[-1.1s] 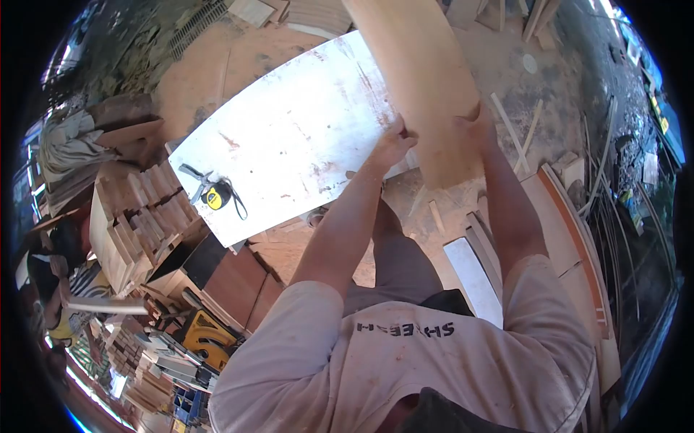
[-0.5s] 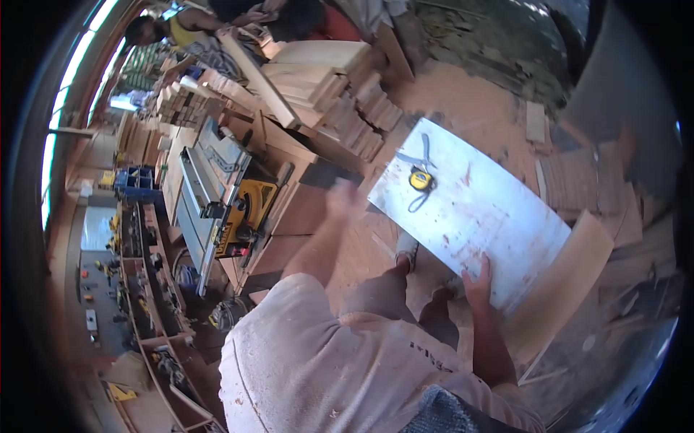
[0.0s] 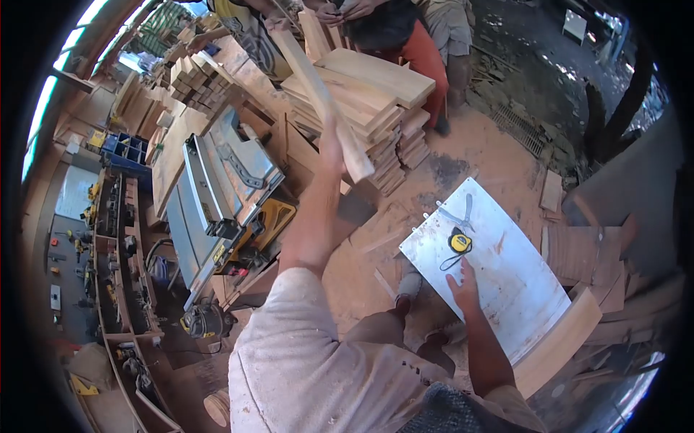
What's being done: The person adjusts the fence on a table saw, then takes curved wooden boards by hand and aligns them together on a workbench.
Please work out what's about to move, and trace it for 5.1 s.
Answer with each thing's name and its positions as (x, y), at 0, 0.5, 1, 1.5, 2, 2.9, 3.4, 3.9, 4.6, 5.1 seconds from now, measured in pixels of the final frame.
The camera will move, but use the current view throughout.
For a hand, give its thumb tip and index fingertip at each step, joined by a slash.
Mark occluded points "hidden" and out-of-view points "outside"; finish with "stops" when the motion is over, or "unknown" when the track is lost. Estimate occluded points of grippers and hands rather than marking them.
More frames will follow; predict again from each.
narrow curved wooden strip: (322, 100) (371, 190) (432, 223) (382, 174) (341, 169) (460, 228) (489, 288) (490, 252) (494, 280) (485, 274)
curved wooden board with reddish grain: (382, 74) (382, 74) (382, 74) (382, 74) (378, 75) (505, 256) (527, 318) (500, 300) (514, 312) (519, 308)
left hand: (329, 117)/(337, 114) (361, 229)/(382, 227) (397, 255)/(396, 240) (372, 196)/(371, 188) (340, 195)/(339, 189) (468, 223)/(474, 232) (505, 283)/(503, 285) (500, 263)/(503, 264) (509, 275)/(501, 278) (486, 284)/(485, 268)
right hand: (450, 278)/(464, 257) (406, 251)/(416, 231) (423, 238)/(433, 232) (401, 186)/(403, 186) (409, 94)/(416, 101) (488, 342)/(497, 338) (495, 373)/(502, 371) (481, 369)/(487, 367) (481, 366)/(491, 357) (492, 347)/(512, 343)

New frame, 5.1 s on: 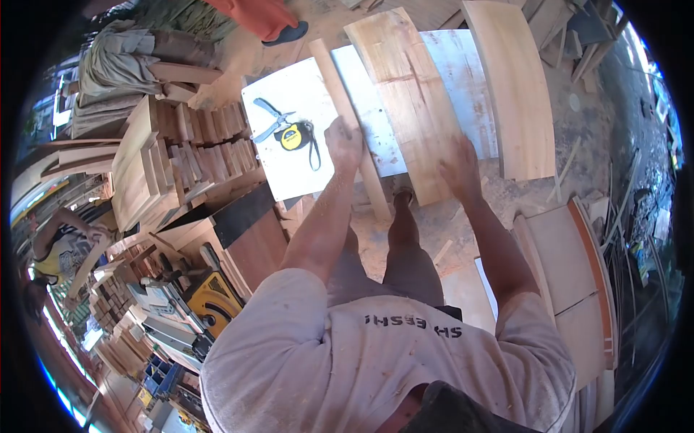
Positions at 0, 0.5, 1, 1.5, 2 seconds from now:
narrow curved wooden strip: (349, 122) (362, 122) (371, 115) stops
left hand: (354, 131)/(334, 122) (372, 140)/(354, 121) (395, 139)/(363, 114) (392, 135)/(374, 112) (389, 132)/(368, 120)
right hand: (440, 166)/(453, 139) (425, 136)/(454, 108) stops

